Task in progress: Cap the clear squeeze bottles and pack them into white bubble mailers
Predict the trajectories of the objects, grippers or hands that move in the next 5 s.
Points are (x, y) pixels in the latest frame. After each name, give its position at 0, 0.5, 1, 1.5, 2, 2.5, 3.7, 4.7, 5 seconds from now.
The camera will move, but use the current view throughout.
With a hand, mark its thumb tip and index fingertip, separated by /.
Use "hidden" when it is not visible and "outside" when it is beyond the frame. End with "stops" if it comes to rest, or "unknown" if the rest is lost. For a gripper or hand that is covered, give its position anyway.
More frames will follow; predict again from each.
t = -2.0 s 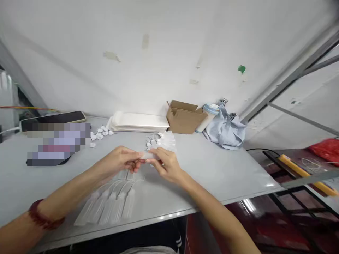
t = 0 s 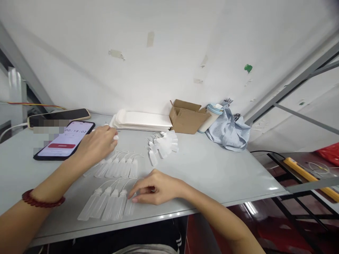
clear squeeze bottle: (130, 204) (141, 193) (151, 163) (151, 162) (153, 161) (154, 156) (156, 158) (152, 152) (152, 150)
small white cap: (115, 138) (123, 141) (132, 144) (140, 148) (141, 152) (145, 153) (147, 157) (145, 151) (146, 149)
left hand: (115, 137)/(116, 137) (123, 142)/(124, 142) (136, 147)/(135, 146) (144, 149)/(145, 156) (145, 154)/(138, 162) (147, 154)/(147, 159) (151, 158)/(149, 162) (150, 153)/(147, 154) (149, 148)/(140, 162)
right hand: (132, 203)/(128, 203) (135, 208)/(136, 207) (145, 168)/(146, 167) (152, 167)/(147, 170) (150, 161)/(149, 165) (152, 154)/(153, 157) (153, 152)/(155, 154) (154, 145)/(156, 159) (152, 150)/(150, 152)

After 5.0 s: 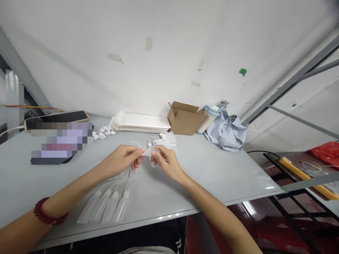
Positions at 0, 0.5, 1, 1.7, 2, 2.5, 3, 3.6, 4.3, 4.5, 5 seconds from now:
clear squeeze bottle: (151, 152) (152, 152) (151, 154) (152, 156) (153, 150) (167, 140) (165, 147) hidden hidden hidden hidden
clear squeeze bottle: (132, 171) (132, 171) (132, 171) (132, 171) (132, 171) (132, 171) (132, 171) (133, 169) (141, 160) (149, 154) (155, 149)
small white cap: hidden hidden hidden hidden hidden hidden hidden (112, 146) (123, 142) (127, 140) (136, 149)
left hand: (148, 149)/(139, 164) (148, 155)/(142, 161) (147, 153)/(141, 164) (146, 157)/(145, 161) (140, 149)/(140, 147) unknown
right hand: (151, 151)/(149, 153) (152, 151)/(150, 160) (153, 149)/(159, 163) (153, 148)/(162, 160) (154, 147)/(154, 156) (165, 141)/(164, 137) (162, 145)/(158, 140) (137, 173)/(131, 168) (137, 169)/(137, 162) (142, 162)/(143, 156) (154, 150)/(156, 146)

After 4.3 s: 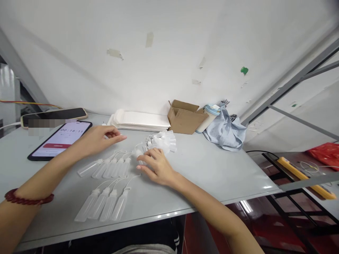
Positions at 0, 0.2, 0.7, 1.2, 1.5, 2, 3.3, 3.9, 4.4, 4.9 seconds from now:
clear squeeze bottle: (140, 158) (149, 153) (155, 147) (155, 148) (152, 150) stops
small white cap: (122, 140) (127, 138) (135, 147) (138, 148) (139, 150) (141, 152) (144, 151) stops
left hand: (127, 136)/(119, 141) (131, 139)/(126, 140) (140, 149)/(136, 150) (142, 152)/(140, 151) (144, 155)/(140, 154) (147, 155)/(143, 155) (148, 153)/(150, 154) (146, 155)/(144, 157) (147, 155)/(145, 159) (146, 150)/(138, 163)
right hand: (136, 168)/(136, 161) (141, 161)/(142, 155) (153, 148)/(155, 145) (155, 146)/(155, 146) (151, 150)/(151, 150) (152, 148)/(151, 154) (155, 145)/(152, 150) (155, 144)/(151, 151) (151, 150)/(150, 154) (150, 152)/(149, 150)

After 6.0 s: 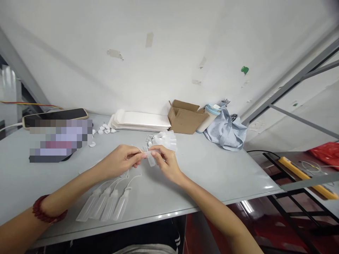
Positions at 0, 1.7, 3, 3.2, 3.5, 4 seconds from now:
clear squeeze bottle: hidden (126, 168) (137, 162) (137, 165) (139, 164) (140, 163)
small white cap: (92, 144) hidden (131, 147) (136, 154) (136, 151) (135, 148)
right hand: (152, 152)/(148, 152) (151, 152)/(147, 144) (131, 173)/(132, 162) (132, 173)/(132, 162) (135, 169)/(132, 163) (137, 168)/(134, 161)

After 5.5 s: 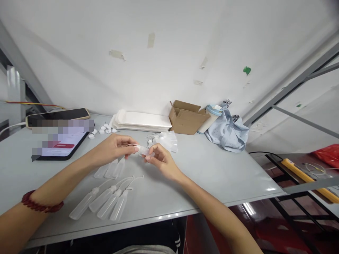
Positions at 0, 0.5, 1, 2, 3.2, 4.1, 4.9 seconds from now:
clear squeeze bottle: (145, 151) (146, 154) (147, 152) (149, 153) (151, 152) (151, 152) (163, 143)
small white cap: (138, 147) (139, 152) (141, 151) (143, 152) (143, 149) (144, 151) hidden
left hand: (140, 149)/(138, 151) (142, 155)/(140, 157) (144, 152)/(139, 159) (146, 151)/(137, 162) (146, 151)/(144, 155) (146, 154)/(146, 155) (99, 139)/(98, 142)
right hand: (145, 158)/(150, 156) (149, 151)/(151, 153) (151, 149)/(153, 151) (153, 148)/(153, 151) (153, 150)/(150, 152) (155, 148)/(154, 153) (160, 143)/(159, 139)

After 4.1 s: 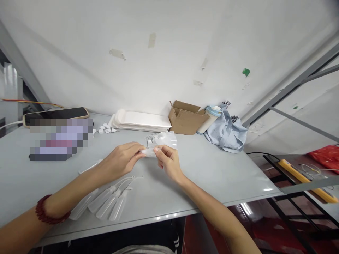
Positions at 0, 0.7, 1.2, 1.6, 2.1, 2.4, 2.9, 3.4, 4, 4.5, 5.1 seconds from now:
clear squeeze bottle: (150, 152) (163, 144) hidden hidden hidden hidden hidden hidden hidden hidden hidden
clear squeeze bottle: (118, 206) (118, 206) (118, 206) (118, 206) (119, 206) (128, 188) (139, 164) (145, 158) (148, 156) (149, 155) (151, 156)
small white cap: hidden hidden hidden (116, 142) (118, 144) (121, 141) (134, 143) (142, 158) (145, 158) (146, 157) (140, 146)
left hand: (145, 154)/(146, 155) (98, 138)/(97, 142) (105, 142)/(108, 144) (115, 143)/(117, 146) (117, 144)/(118, 146) (121, 143)/(123, 141) (138, 141)/(136, 147) (145, 155)/(148, 164) (146, 155)/(146, 162) (147, 156)/(147, 161) (143, 143)/(140, 152)
right hand: (155, 148)/(153, 153) (160, 144)/(159, 139) (152, 154)/(149, 149) (108, 242)/(122, 184) (101, 233)/(118, 189) (116, 206)/(126, 172) (131, 177)/(139, 153) (137, 168)/(145, 145) (139, 164)/(148, 144) (143, 162)/(146, 143) (149, 158)/(143, 151)

